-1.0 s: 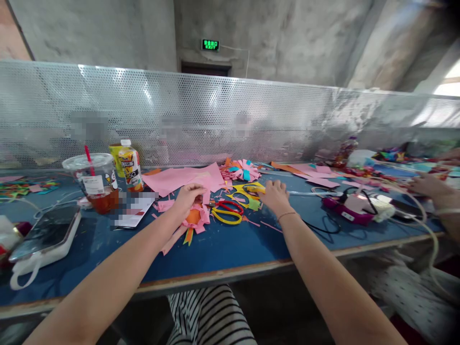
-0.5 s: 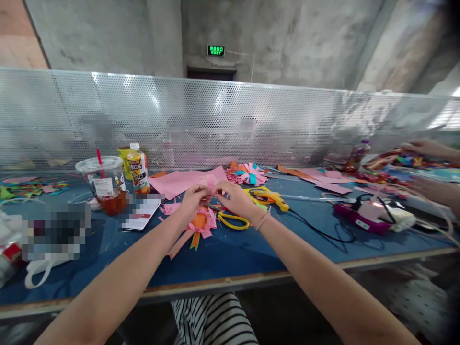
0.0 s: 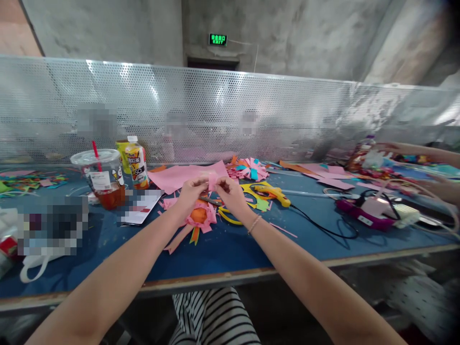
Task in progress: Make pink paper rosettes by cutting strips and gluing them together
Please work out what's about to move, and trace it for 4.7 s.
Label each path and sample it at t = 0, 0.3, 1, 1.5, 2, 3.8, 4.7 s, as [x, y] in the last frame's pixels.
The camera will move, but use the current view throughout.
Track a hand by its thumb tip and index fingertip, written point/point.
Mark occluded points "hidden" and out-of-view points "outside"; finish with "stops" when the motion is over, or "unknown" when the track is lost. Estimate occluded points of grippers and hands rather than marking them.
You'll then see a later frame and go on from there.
yellow hot glue gun: [273, 194] [273, 194] [273, 194] [273, 194] [273, 194] hidden [241, 170]
left hand: [210, 185]/[211, 181] [213, 187]/[214, 186] [215, 187]/[214, 188] [215, 188]/[215, 188] [215, 188]/[214, 188] [209, 194]/[209, 191] [211, 193]/[211, 194]

